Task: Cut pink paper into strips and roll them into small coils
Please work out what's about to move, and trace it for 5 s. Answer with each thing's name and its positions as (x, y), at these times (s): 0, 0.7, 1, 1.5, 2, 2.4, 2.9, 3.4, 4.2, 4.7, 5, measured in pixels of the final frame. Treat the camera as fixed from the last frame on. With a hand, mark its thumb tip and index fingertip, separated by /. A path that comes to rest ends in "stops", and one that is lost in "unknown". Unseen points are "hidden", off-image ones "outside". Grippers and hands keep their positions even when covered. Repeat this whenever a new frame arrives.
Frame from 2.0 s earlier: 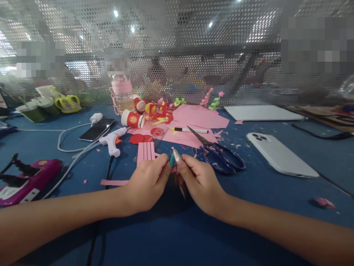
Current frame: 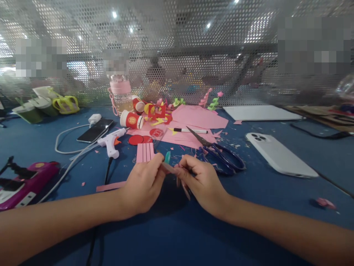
pink paper strip: (168, 171) (174, 168) (174, 167) (174, 167) (174, 169) (178, 165) (177, 165) (174, 167) (172, 167) (173, 171) (172, 174)
left hand: (162, 164)/(163, 174) (171, 161)/(166, 173) (170, 159)/(165, 171) (170, 158)/(165, 171) (170, 159)/(163, 172) (175, 161)/(169, 172) (173, 163)/(169, 171) (172, 164)/(171, 173) (159, 167)/(163, 173) (167, 166)/(167, 177) (165, 169)/(170, 180)
right hand: (170, 165)/(182, 178) (175, 158)/(180, 175) (174, 161)/(180, 178) (176, 163)/(183, 179) (176, 164)/(182, 181) (179, 162)/(184, 178) (181, 160)/(185, 177) (180, 160)/(186, 177) (174, 159)/(179, 177) (172, 160)/(177, 176) (175, 168)/(178, 181)

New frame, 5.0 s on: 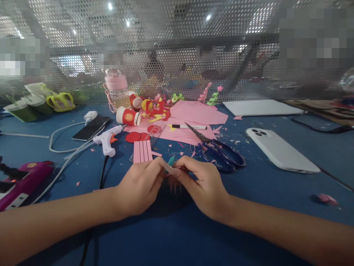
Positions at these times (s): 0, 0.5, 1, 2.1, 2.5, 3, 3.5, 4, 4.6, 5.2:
pink paper strip: (168, 174) (167, 173) (167, 174) (167, 166) (166, 164) (164, 161) (168, 168) (167, 163) (167, 166) (166, 169)
left hand: (161, 168)/(167, 179) (164, 172)/(168, 181) (163, 171)/(164, 182) (160, 161)/(157, 174) (160, 159)/(156, 172) (157, 158)/(156, 169) (168, 157)/(162, 170) (164, 155)/(159, 169) stops
right hand: (171, 167)/(175, 181) (174, 168)/(172, 180) (174, 169)/(169, 180) (170, 153)/(166, 174) (169, 153)/(172, 172) (173, 149)/(176, 167) (167, 158)/(178, 178) (171, 162)/(176, 179) (170, 162)/(176, 181) (172, 170)/(174, 182)

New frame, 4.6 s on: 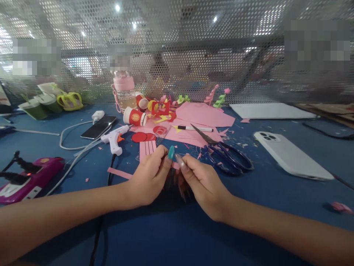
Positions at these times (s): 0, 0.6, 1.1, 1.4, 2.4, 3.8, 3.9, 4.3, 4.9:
pink paper strip: (175, 166) (174, 168) (171, 160) (172, 163) (175, 167) (175, 173) (175, 169) (177, 164) (164, 163)
left hand: (170, 154)/(168, 166) (171, 155)/(167, 168) (167, 152)/(167, 167) (168, 155)/(165, 167) (172, 157)/(167, 171) (180, 167)/(173, 177) (177, 162)/(174, 170) (173, 155)/(176, 150) (178, 149)/(174, 153)
right hand: (178, 162)/(183, 180) (180, 169)/(181, 181) (183, 162)/(186, 177) (181, 163)/(182, 178) (181, 168)/(185, 183) (171, 170)/(182, 169) (186, 149)/(186, 166) (178, 155)/(180, 172) (182, 153)/(187, 167)

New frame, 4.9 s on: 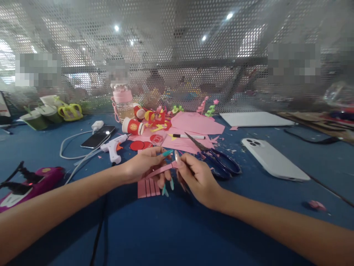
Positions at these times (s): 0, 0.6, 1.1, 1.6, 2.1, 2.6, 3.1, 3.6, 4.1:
pink paper strip: (160, 170) (163, 175) (171, 176) (175, 196) (193, 204) (194, 205) (185, 204) (187, 206) (179, 191)
left hand: (173, 156)/(170, 161) (176, 159)/(170, 162) (173, 159)/(166, 168) (167, 160)/(160, 167) (172, 156)/(161, 166) (170, 156)/(161, 168) (166, 162)/(164, 173) (167, 161)/(162, 170) (164, 162)/(167, 153)
right hand: (176, 160)/(181, 173) (173, 156)/(175, 170) (177, 155)/(175, 169) (166, 161)/(165, 168) (166, 163)/(170, 172) (167, 162)/(168, 173) (166, 164)/(172, 174) (163, 165)/(167, 175) (158, 153)/(161, 163)

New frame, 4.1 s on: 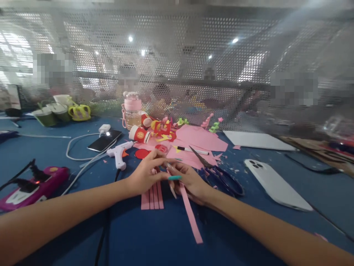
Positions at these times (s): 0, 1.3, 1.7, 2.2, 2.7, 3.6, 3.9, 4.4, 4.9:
pink paper strip: (188, 206) (193, 206) (195, 205) (195, 206) (197, 204) (193, 203) (193, 204) (199, 203) (197, 201)
left hand: (174, 174)/(176, 165) (179, 170)/(187, 166) (180, 174)/(186, 161) (176, 168)/(182, 165) (177, 172)/(181, 163) (180, 178)/(188, 170) (176, 174)/(180, 172) stops
right hand: (169, 165)/(169, 174) (177, 167)/(174, 175) (179, 165)/(176, 172) (175, 166)/(172, 172) (174, 166)/(177, 175) (180, 168)/(178, 176) (178, 167)/(176, 176) stops

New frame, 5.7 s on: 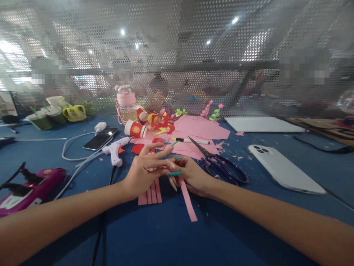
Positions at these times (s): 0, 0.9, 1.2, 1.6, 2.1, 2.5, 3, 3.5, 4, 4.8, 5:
pink paper strip: (186, 196) (186, 187) (185, 185) (187, 187) (187, 187) (188, 188) (189, 187) (188, 185) (188, 190) stops
left hand: (173, 168)/(178, 168) (171, 166)/(174, 156) (169, 163)/(171, 157) (171, 164)/(172, 156) (171, 168)/(179, 160) (172, 168)/(174, 162) (170, 164)/(173, 158) (171, 161)/(173, 161) (172, 171)/(172, 159) (176, 183)/(183, 171) (176, 179)/(181, 165)
right hand: (168, 165)/(165, 168) (169, 159)/(168, 164) (166, 161)/(170, 169) (167, 164)/(170, 167) (169, 162)/(172, 170) (167, 165)/(167, 171) (169, 167)/(165, 168) (169, 164)/(164, 167) (167, 168)/(168, 169) (169, 181)/(172, 177) (165, 174)/(166, 168)

